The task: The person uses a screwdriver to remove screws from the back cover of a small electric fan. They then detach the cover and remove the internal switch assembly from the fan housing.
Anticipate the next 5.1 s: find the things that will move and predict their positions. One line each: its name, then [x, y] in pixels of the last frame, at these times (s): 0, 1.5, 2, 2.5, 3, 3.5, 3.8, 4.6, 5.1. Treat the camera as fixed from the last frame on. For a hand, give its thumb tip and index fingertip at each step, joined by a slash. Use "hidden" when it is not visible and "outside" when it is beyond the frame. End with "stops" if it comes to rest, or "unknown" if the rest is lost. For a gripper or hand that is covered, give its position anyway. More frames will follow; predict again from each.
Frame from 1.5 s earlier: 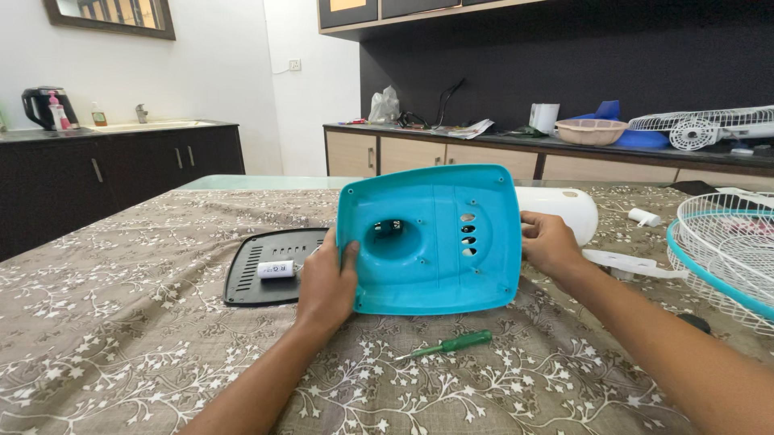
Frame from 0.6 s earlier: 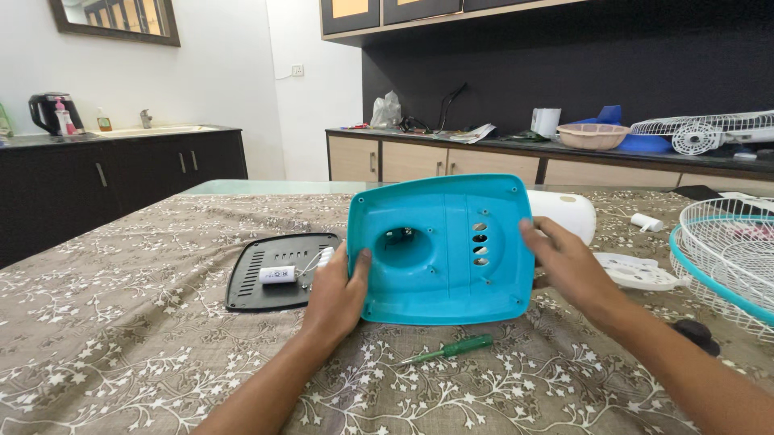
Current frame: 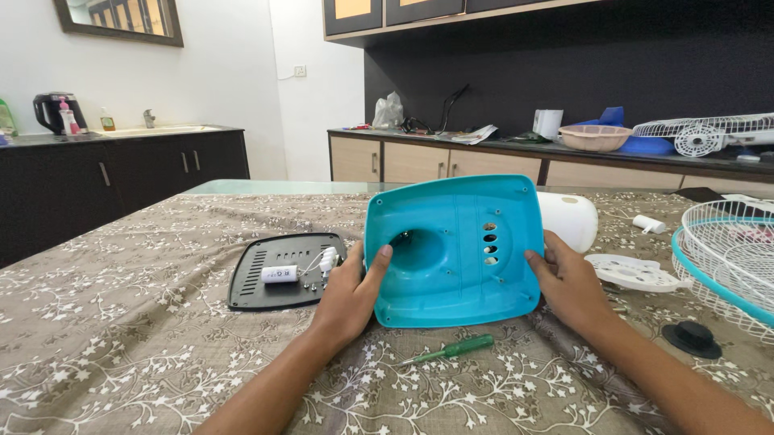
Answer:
left hand: [386, 249]/[382, 251] [381, 242]/[380, 250] [383, 242]/[377, 250] [381, 245]/[379, 251] [378, 247]/[374, 253] [380, 246]/[377, 253] [382, 245]/[378, 254] [376, 244]/[373, 243] [372, 242]/[371, 240]
right hand: [529, 255]/[528, 234] [519, 270]/[522, 244] [520, 271]/[520, 245] [521, 270]/[519, 243] [521, 270]/[518, 243] [521, 268]/[517, 244] [521, 267]/[517, 242] [535, 267]/[523, 243] [534, 271]/[524, 243]

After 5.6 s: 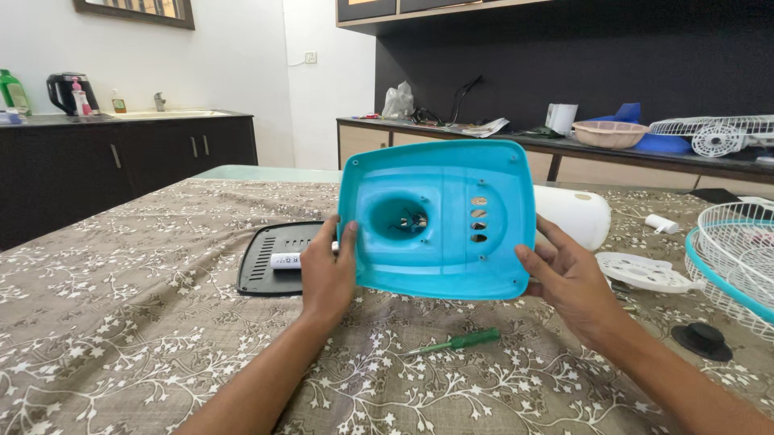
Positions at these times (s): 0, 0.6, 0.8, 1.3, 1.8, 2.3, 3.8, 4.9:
teal fan base housing: [437, 220] [431, 209] [454, 237] stops
black switch assembly with white buttons: [336, 245] [336, 245] [336, 245] [336, 245] [339, 245] [322, 184] [531, 221] [510, 231]
left hand: [354, 222]/[338, 211] [349, 226]/[337, 215] [366, 223]/[364, 232] [341, 259]/[322, 235] [344, 252]/[335, 243] [324, 187]/[312, 182] [410, 227]/[384, 180] [406, 250]/[386, 227]
right hand: [520, 251]/[522, 214] [518, 263]/[521, 210] [530, 280]/[534, 233] [538, 279]/[536, 232] [547, 270]/[546, 228] [555, 252]/[558, 206] [516, 236]/[531, 223] [497, 241]/[513, 223]

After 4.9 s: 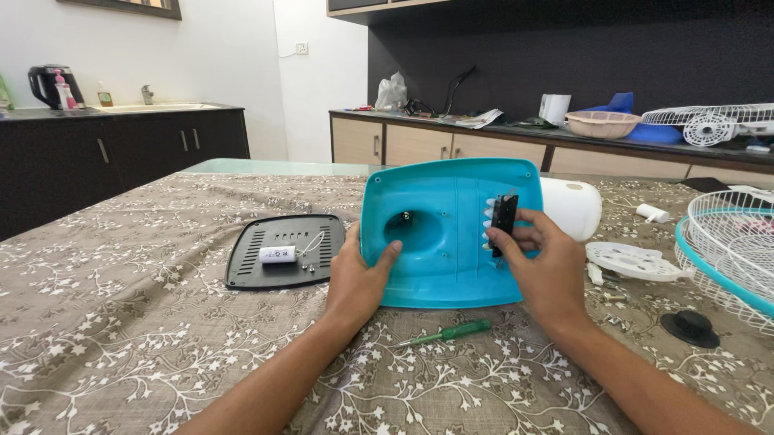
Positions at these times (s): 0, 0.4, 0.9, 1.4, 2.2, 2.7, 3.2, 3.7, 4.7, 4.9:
right hand: [489, 234]/[505, 216] [488, 233]/[503, 216] [490, 229]/[506, 212] [495, 230]/[511, 213] [488, 237]/[504, 222] [485, 239]/[509, 232] [491, 240]/[509, 235] [503, 236]/[510, 237] stops

